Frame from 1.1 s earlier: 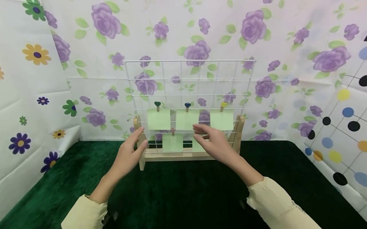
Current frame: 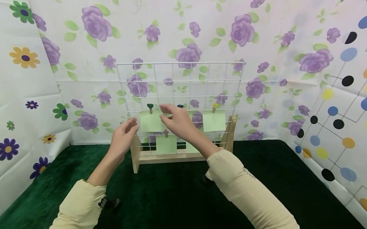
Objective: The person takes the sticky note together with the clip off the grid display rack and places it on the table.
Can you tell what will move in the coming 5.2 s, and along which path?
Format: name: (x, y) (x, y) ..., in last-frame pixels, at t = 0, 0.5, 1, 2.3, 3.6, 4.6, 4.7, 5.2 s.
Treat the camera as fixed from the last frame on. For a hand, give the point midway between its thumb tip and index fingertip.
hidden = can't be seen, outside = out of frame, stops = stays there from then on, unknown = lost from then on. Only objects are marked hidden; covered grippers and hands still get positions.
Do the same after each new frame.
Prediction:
light green sticky note: (152, 122) (152, 122) (152, 122) (151, 122) (150, 124) (153, 150) (152, 153) (147, 162)
wooden clip with green heart: (150, 108) (150, 108) (150, 106) (150, 108) (146, 107) (160, 127) (161, 129) (174, 140)
left hand: (136, 120) (138, 117) (140, 115) (141, 113) (140, 114) (146, 134) (147, 138) (142, 147)
right hand: (158, 111) (152, 106) (150, 103) (147, 107) (144, 106) (156, 127) (158, 130) (170, 139)

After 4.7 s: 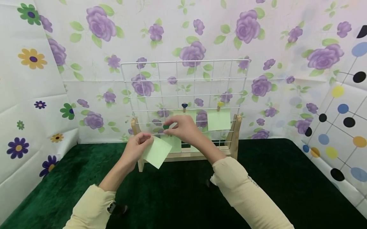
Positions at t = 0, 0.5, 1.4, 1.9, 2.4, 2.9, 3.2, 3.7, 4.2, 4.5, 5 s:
light green sticky note: (157, 152) (152, 161) (130, 173) (122, 174) (121, 178) (119, 179) (119, 180) (115, 183) stops
wooden clip with green heart: (166, 128) (178, 139) (209, 152) (228, 159) (244, 165) (246, 168) stops
left hand: (151, 137) (146, 146) (127, 159) (116, 162) (113, 169) (110, 170) (111, 170) (109, 167) (109, 158) (110, 153) (119, 143)
right hand: (162, 129) (175, 138) (205, 149) (223, 153) (237, 158) (241, 163) (240, 163) (242, 159) (246, 144) (245, 136) (238, 125)

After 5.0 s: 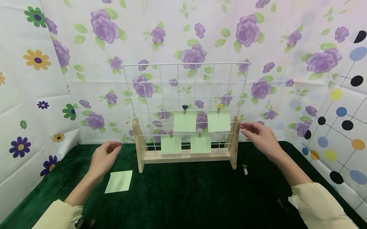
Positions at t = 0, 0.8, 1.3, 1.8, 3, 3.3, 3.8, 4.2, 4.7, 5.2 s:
light green sticky note: (185, 122) (185, 122) (185, 122) (185, 122) (186, 124) (187, 123) (186, 123) (186, 123) (187, 124) (189, 129)
left hand: (120, 143) (148, 125) (164, 120) (171, 116) (175, 115) (175, 115) (176, 114) (176, 115) (175, 115) (178, 120)
right hand: (237, 126) (213, 114) (193, 109) (184, 105) (180, 105) (179, 105) (179, 107) (179, 107) (180, 105) (177, 104)

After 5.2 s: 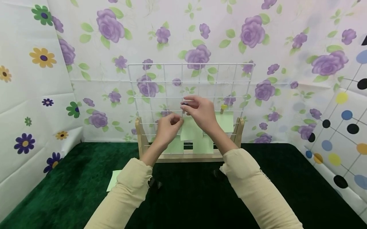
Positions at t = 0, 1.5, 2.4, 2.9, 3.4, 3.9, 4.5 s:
light green sticky note: (192, 129) (161, 161) (152, 175) (149, 179) (147, 180) stops
wooden clip with blue heart: (183, 107) (208, 141) (234, 159) (246, 166) (256, 169) stops
left hand: (181, 120) (152, 149) (143, 164) (141, 167) (139, 168) (138, 169) (135, 169)
right hand: (180, 104) (203, 138) (229, 154) (241, 159) (249, 163) (248, 165) (248, 166)

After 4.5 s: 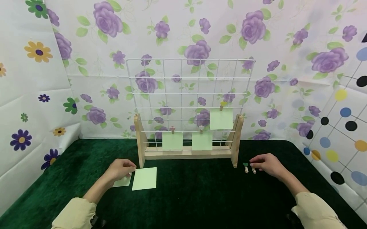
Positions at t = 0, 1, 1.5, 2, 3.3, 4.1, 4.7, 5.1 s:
left hand: (134, 166) (135, 157) (143, 153) (146, 146) (190, 117) (207, 115) (211, 113) (214, 115)
right hand: (246, 163) (250, 149) (248, 143) (246, 130) (226, 103) (219, 103) stops

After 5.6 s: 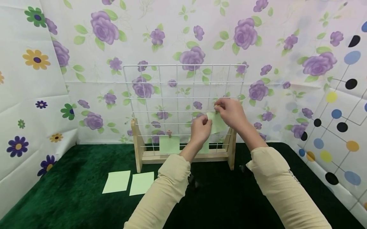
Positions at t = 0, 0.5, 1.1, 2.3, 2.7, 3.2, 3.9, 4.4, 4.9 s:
light green sticky note: (217, 123) (216, 123) (215, 126) (203, 143) (192, 152) (180, 167) (173, 175) (168, 177) (168, 179)
wooden clip with yellow heart: (216, 110) (216, 110) (216, 110) (219, 117) (218, 132) (223, 145) (234, 158) (247, 163) (254, 166)
left hand: (209, 121) (206, 120) (204, 123) (190, 135) (178, 145) (169, 156) (161, 165) (157, 167) (157, 168)
right hand: (212, 107) (211, 106) (212, 105) (215, 116) (214, 130) (218, 142) (229, 154) (242, 158) (249, 162)

